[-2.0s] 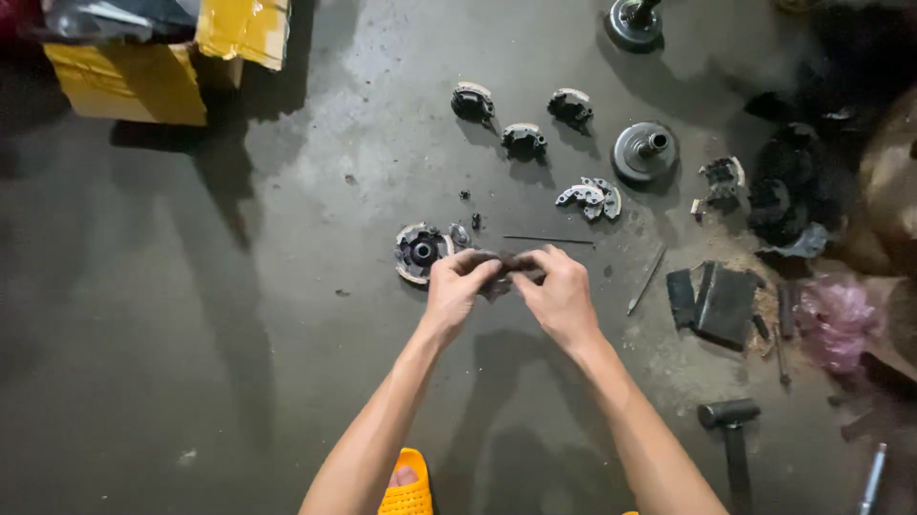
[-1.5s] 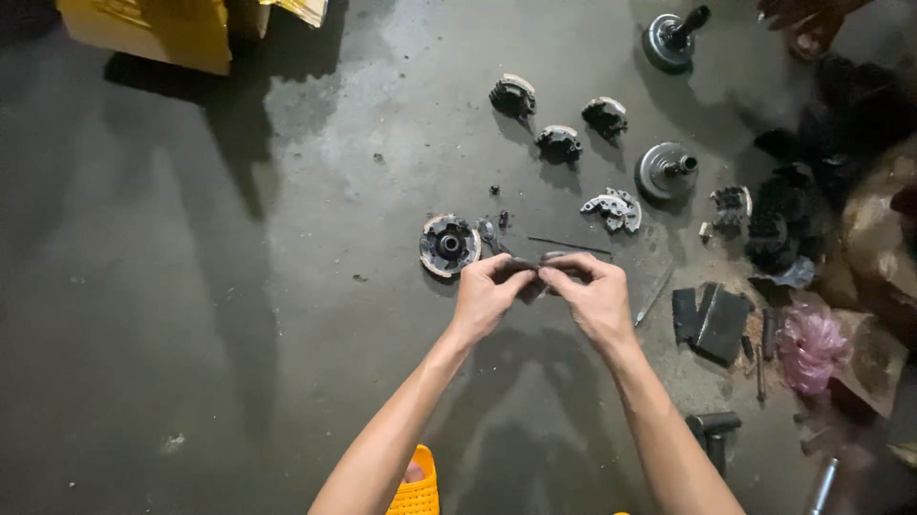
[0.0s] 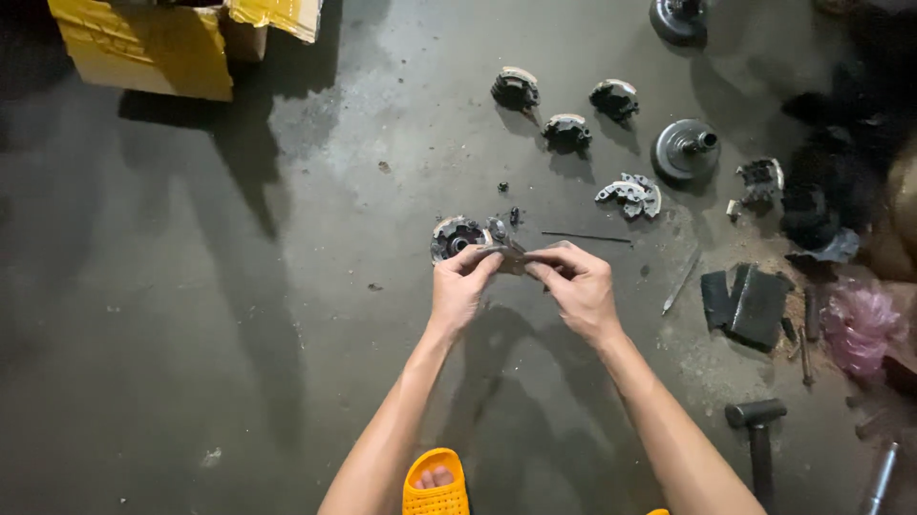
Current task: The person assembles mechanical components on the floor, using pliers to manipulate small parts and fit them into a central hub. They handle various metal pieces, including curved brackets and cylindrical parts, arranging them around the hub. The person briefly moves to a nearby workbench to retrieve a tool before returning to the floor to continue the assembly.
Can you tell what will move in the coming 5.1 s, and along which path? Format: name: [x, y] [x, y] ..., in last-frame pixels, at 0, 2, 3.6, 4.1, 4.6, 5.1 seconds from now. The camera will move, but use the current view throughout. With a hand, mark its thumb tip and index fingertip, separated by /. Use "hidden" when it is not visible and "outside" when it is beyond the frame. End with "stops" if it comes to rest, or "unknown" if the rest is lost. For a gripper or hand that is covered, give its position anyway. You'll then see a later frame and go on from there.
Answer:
round clutch hub assembly: [458, 243] [458, 243] [458, 243] [458, 243] [458, 243] [493, 287]
left hand: [505, 258]/[503, 253] outside outside outside [519, 270]/[513, 264] [483, 321]/[474, 254]
right hand: [533, 265]/[529, 256] outside outside unknown

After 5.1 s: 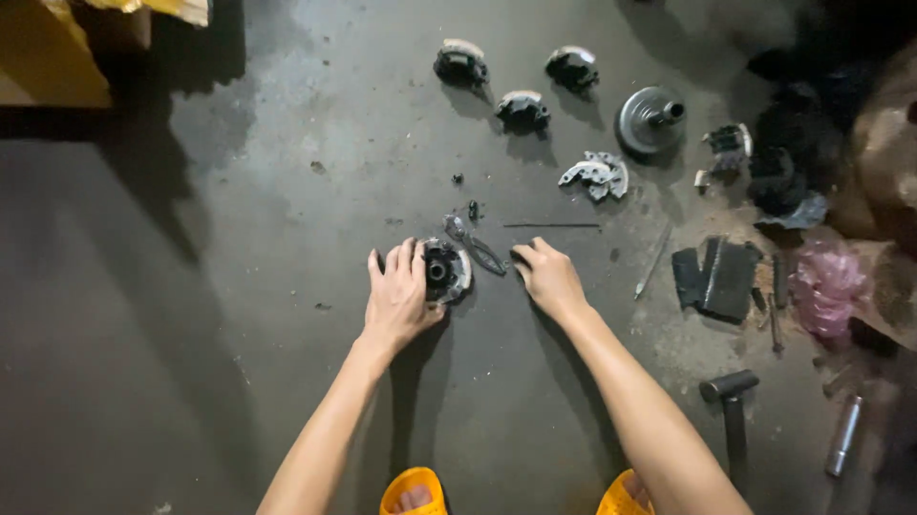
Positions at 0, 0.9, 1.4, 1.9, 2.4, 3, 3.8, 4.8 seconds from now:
round clutch hub assembly: [438, 272] [442, 285] [442, 285] [442, 285] [442, 285] [442, 285] [442, 285] [458, 290]
metal pliers: [473, 245] [473, 245] [466, 236] [458, 286] [450, 297] [447, 315] [507, 259] [496, 301]
thin dark metal plate: [452, 262] [456, 292] [379, 300] [402, 291] [423, 299] [429, 313] [409, 329] [454, 256]
left hand: [433, 306]/[416, 241] [453, 292]/[456, 290] [389, 299]/[385, 295] [419, 290]/[417, 290] [433, 295]/[434, 298] [437, 309]/[438, 312] [426, 325]/[424, 330] [451, 256]/[448, 255]
right hand: [523, 266]/[517, 252] [474, 291]/[463, 284] [461, 244]/[468, 233] [462, 305]/[459, 313] [456, 315]/[461, 328] [455, 326]/[458, 350] [500, 271]/[501, 287] [498, 308]/[493, 328]

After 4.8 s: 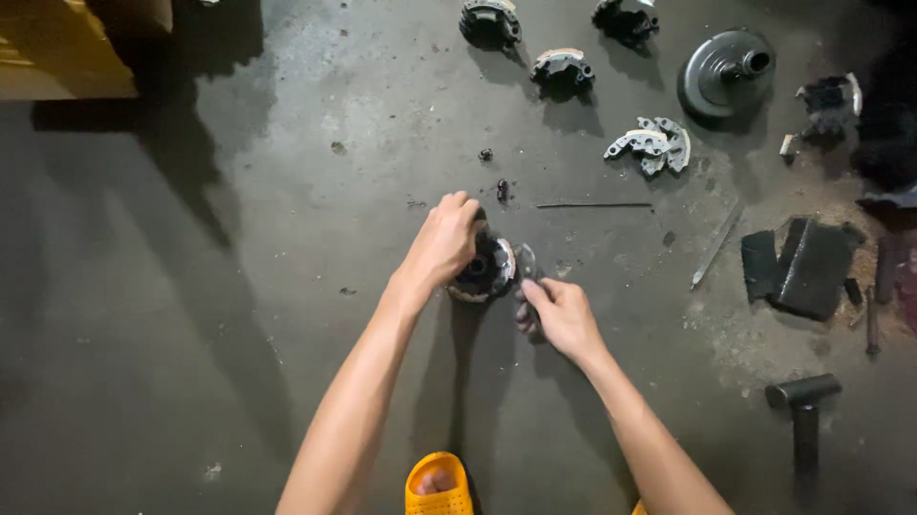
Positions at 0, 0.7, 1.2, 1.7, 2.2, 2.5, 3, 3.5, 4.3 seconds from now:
round clutch hub assembly: [480, 267] [476, 258] [475, 256] [477, 251] [472, 255] [473, 251] [471, 248] [476, 256] [482, 270]
metal pliers: [527, 275] [532, 281] [531, 283] [531, 275] [519, 265] [511, 261] [514, 252] [538, 261] [596, 280]
left hand: [477, 225]/[473, 224] [478, 222]/[475, 223] [481, 225]/[470, 221] [481, 243]/[472, 229] [489, 231]/[477, 232] [481, 243]/[472, 233] [482, 243]/[472, 233] [489, 231]/[478, 231] [486, 306]/[457, 242]
right hand: [528, 284]/[522, 305] [532, 291]/[529, 317] [530, 293]/[529, 320] [537, 271]/[528, 277] [528, 251]/[523, 260] [521, 245]/[516, 263] [514, 234]/[518, 258] [541, 253]/[541, 269] [523, 278]/[517, 258]

